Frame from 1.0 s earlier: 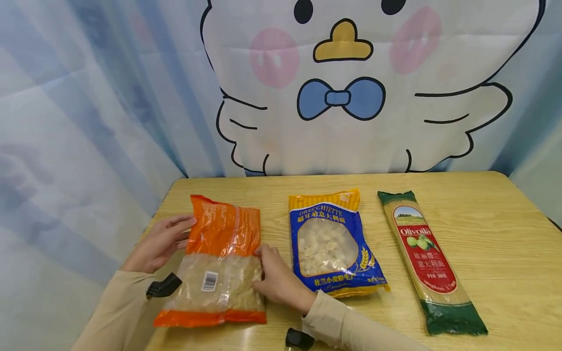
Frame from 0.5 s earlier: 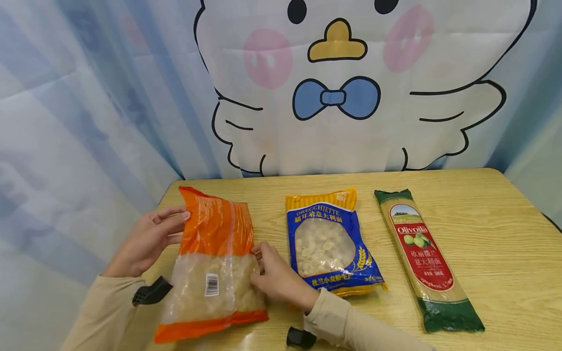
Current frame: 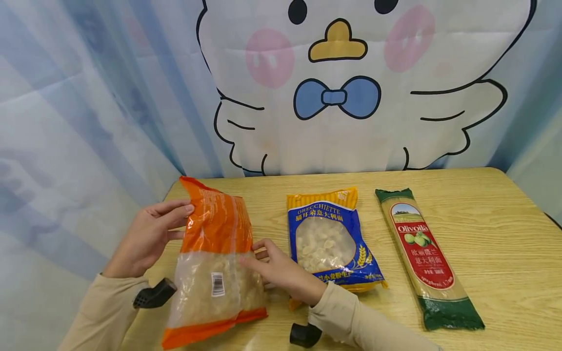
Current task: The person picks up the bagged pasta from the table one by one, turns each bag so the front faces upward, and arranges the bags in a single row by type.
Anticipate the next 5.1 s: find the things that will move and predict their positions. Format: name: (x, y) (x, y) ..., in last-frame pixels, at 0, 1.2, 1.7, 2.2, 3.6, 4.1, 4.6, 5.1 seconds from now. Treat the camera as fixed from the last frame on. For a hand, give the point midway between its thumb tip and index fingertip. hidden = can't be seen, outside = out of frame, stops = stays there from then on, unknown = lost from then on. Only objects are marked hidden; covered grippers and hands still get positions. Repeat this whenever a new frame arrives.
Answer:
orange and clear pasta bag: (213, 263) (219, 261) (227, 257) (234, 251) (236, 244) (226, 238) (223, 231) (225, 240)
left hand: (196, 206) (209, 200) (215, 196) (229, 199) (219, 231) (195, 208) (187, 204) (184, 205)
right hand: (247, 254) (235, 251) (232, 245) (239, 244) (247, 236) (251, 230) (259, 235) (259, 245)

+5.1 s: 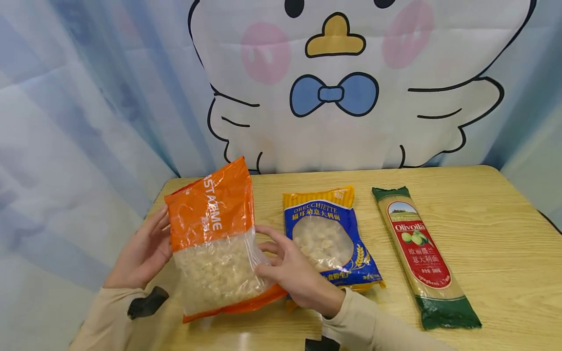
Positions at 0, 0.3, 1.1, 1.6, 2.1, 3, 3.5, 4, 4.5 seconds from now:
orange and clear pasta bag: (220, 242) (220, 240) (219, 244) (219, 246) (220, 254) (223, 256) stops
left hand: (177, 205) (178, 205) (173, 207) (175, 207) (184, 209) (193, 209) (197, 214) (199, 219) (208, 211)
right hand: (255, 247) (256, 246) (258, 251) (258, 256) (257, 267) (255, 270) (257, 272) (259, 269) (265, 257)

